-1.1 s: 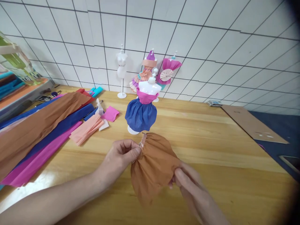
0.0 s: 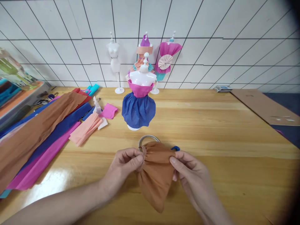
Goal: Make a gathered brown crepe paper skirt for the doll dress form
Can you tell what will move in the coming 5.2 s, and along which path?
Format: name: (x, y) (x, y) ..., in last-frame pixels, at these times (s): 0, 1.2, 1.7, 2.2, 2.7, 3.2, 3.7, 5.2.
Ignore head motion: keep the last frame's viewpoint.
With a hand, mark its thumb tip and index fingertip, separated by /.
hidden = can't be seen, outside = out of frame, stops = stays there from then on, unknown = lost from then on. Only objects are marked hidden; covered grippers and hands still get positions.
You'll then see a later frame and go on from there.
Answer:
gathered brown crepe paper skirt: (156, 173) (152, 167) (150, 165) (155, 168) (154, 168) (154, 167) (154, 167) (153, 161)
left hand: (145, 157)/(146, 165) (144, 153)/(143, 153) (142, 149)/(142, 151) (142, 149)/(141, 155) (144, 150)/(141, 158) (143, 149)/(141, 157) (143, 148)/(143, 156) (142, 146)/(139, 157)
right hand: (170, 158)/(172, 161) (171, 155)/(168, 159) (162, 163)/(158, 159) (169, 160)/(171, 163) (168, 161)/(172, 166) (170, 162)/(171, 163) (166, 161)/(171, 155) (167, 163)/(166, 164)

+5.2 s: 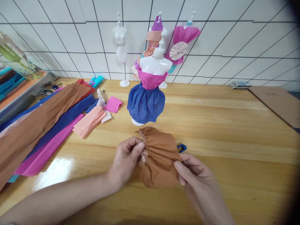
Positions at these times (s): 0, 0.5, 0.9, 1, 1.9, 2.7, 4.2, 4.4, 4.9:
gathered brown crepe paper skirt: (159, 158) (157, 159) (153, 162) (151, 160) (149, 155) (147, 152) (143, 162) (142, 170) (127, 198)
left hand: (148, 142)/(143, 153) (148, 142)/(143, 153) (142, 139)/(142, 146) (141, 139)/(142, 146) (140, 137)/(140, 143) (137, 133)/(138, 140) (145, 138)/(139, 146) (147, 150)/(141, 155) (143, 176)/(137, 177)
right hand: (174, 162)/(172, 162) (171, 163)/(171, 168) (172, 169)/(169, 160) (175, 169)/(175, 164) (159, 171)/(163, 155) (160, 174)/(161, 152) unknown

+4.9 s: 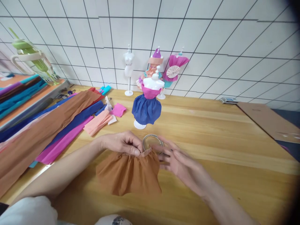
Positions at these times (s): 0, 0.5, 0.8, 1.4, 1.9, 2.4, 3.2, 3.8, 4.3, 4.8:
gathered brown crepe paper skirt: (131, 173) (144, 177) (136, 173) (137, 174) (143, 183) (139, 192) (147, 168) (143, 160) (141, 156) (165, 157)
left hand: (143, 157)/(139, 162) (148, 163)/(146, 169) (152, 163)/(149, 163) (153, 164)/(145, 161) (152, 180)/(141, 166) (149, 175)/(139, 157) (140, 143)/(138, 151) (136, 137)/(136, 138) (132, 132)/(134, 133) (132, 118)/(128, 128)
right hand: (174, 146)/(159, 137) (186, 166)/(182, 153) (163, 165)/(158, 157) (155, 161)/(156, 171) (157, 166)/(161, 173) (158, 165)/(161, 171) (162, 155)/(167, 161) (153, 142)/(155, 147) (153, 139)/(151, 146) (173, 139)/(171, 135)

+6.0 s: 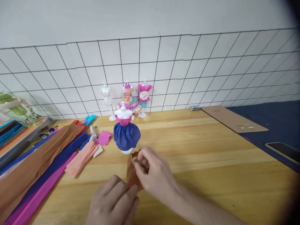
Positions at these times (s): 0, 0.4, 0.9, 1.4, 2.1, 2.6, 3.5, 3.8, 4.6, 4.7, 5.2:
gathered brown crepe paper skirt: (133, 173) (132, 181) (129, 192) (130, 200) (129, 172) (130, 188) (132, 176) (142, 195) (138, 183) (132, 190) (81, 215)
left hand: (130, 193)/(138, 191) (126, 185)/(133, 187) (110, 153)/(113, 167) (121, 171)/(129, 177) (121, 156)/(119, 160) (122, 164)/(120, 169) (133, 188)/(131, 193) (140, 176)/(140, 169) (128, 158)/(128, 156) (124, 162)/(124, 160) (84, 187)/(87, 185)
right hand: (141, 162)/(142, 165) (136, 171)/(140, 179) (138, 176)/(142, 181) (142, 177)/(141, 177) (134, 157)/(137, 160) (136, 167)/(134, 167) (144, 191)/(146, 201) (144, 217)/(146, 203) (135, 146)/(141, 146) (132, 125)/(135, 110) (120, 112)/(126, 114)

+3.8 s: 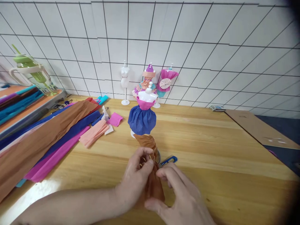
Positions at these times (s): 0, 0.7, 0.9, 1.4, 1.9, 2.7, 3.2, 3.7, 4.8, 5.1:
gathered brown crepe paper skirt: (154, 176) (154, 165) (149, 170) (103, 180) (108, 173) (125, 162) (126, 163) (125, 166) (117, 199) (127, 190)
left hand: (154, 159)/(153, 153) (147, 141)/(145, 139) (143, 143)/(140, 141) (107, 157)/(107, 156) (110, 140)/(110, 136) (128, 138)/(125, 138) (126, 146)/(126, 143) (126, 151)/(126, 150) (119, 181)/(143, 171) (120, 166)/(138, 155)
right hand: (152, 194)/(158, 184) (158, 130)/(165, 131) (158, 108)/(163, 93) (146, 92)/(151, 96) (145, 95)/(145, 96) (123, 171)/(111, 174) (134, 170)/(122, 172) (136, 172)/(129, 174) (156, 163)/(134, 161) (152, 178)/(150, 174)

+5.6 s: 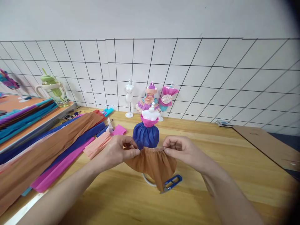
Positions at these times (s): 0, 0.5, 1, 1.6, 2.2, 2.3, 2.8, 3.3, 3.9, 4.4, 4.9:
gathered brown crepe paper skirt: (152, 164) (147, 164) (146, 153) (143, 155) (144, 152) (144, 152) (142, 154) (142, 155) (145, 160) (147, 196) (138, 210)
left hand: (141, 151)/(138, 152) (140, 148)/(136, 153) (137, 141)/(132, 144) (134, 145)/(129, 143) (137, 139)/(131, 138) (137, 139)/(131, 138) (135, 141)/(130, 141) (135, 143)/(131, 142) (135, 147)/(131, 147) (129, 174)/(129, 168) (134, 207)/(139, 185)
right hand: (163, 152)/(166, 152) (166, 148)/(169, 151) (168, 140)/(168, 144) (165, 141)/(163, 144) (167, 141)/(165, 143) (166, 141)/(164, 143) (166, 141)/(164, 144) (167, 142)/(165, 146) (165, 148)/(168, 153) (175, 196)/(172, 192) outside

